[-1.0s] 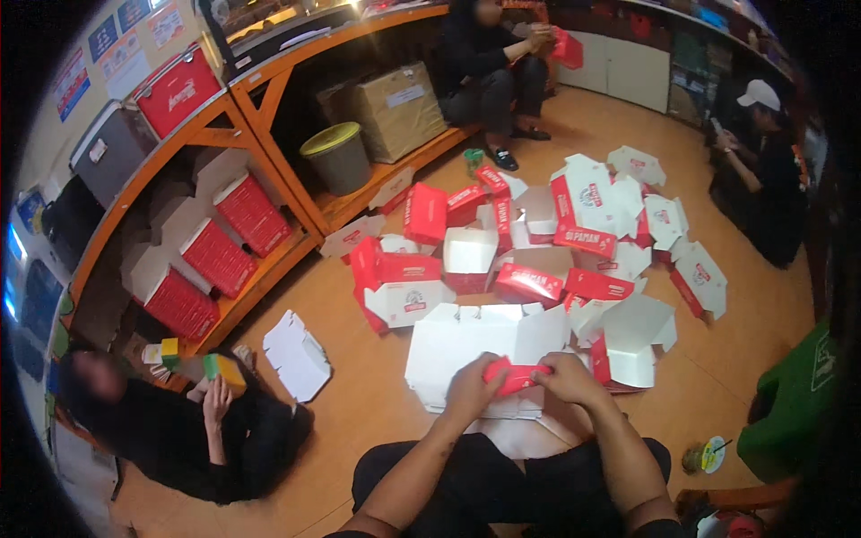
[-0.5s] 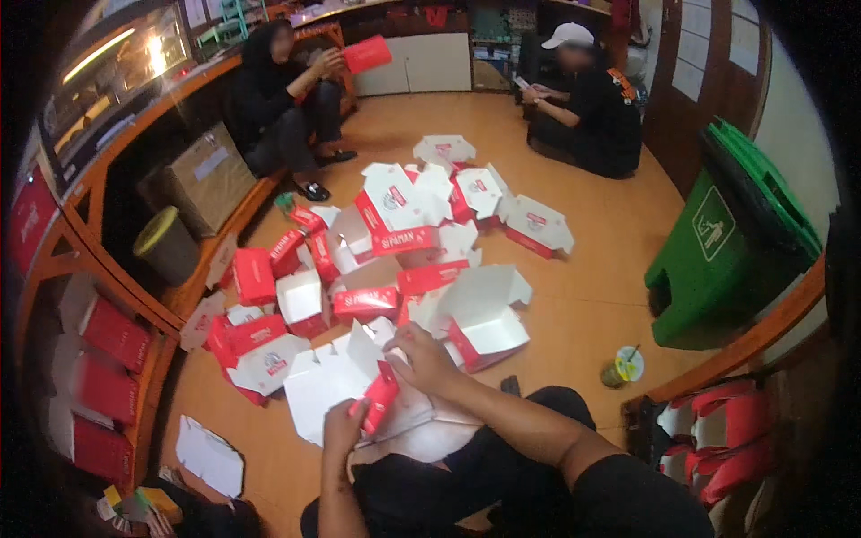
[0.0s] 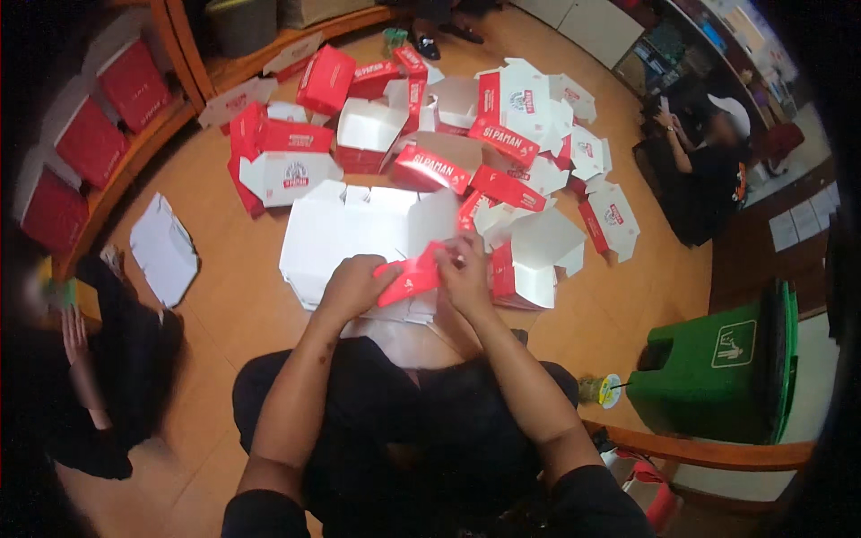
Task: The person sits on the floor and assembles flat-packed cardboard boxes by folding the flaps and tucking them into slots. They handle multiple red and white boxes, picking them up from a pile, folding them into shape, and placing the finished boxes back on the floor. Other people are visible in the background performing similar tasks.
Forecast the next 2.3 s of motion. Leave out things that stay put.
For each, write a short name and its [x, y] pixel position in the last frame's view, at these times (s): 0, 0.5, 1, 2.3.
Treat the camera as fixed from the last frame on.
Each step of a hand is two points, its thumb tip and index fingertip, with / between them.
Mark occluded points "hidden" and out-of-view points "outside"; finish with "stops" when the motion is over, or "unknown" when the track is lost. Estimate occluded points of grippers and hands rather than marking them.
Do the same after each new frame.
red and white cardboard box: [417, 269] [408, 261] [433, 282] [338, 121]
left hand: [398, 267]/[383, 279] [414, 272]/[411, 253] [393, 251]/[395, 250] [270, 210]/[293, 205]
right hand: [442, 250]/[444, 249] [436, 255]/[435, 254] [487, 245]/[475, 239] [382, 317]/[363, 292]

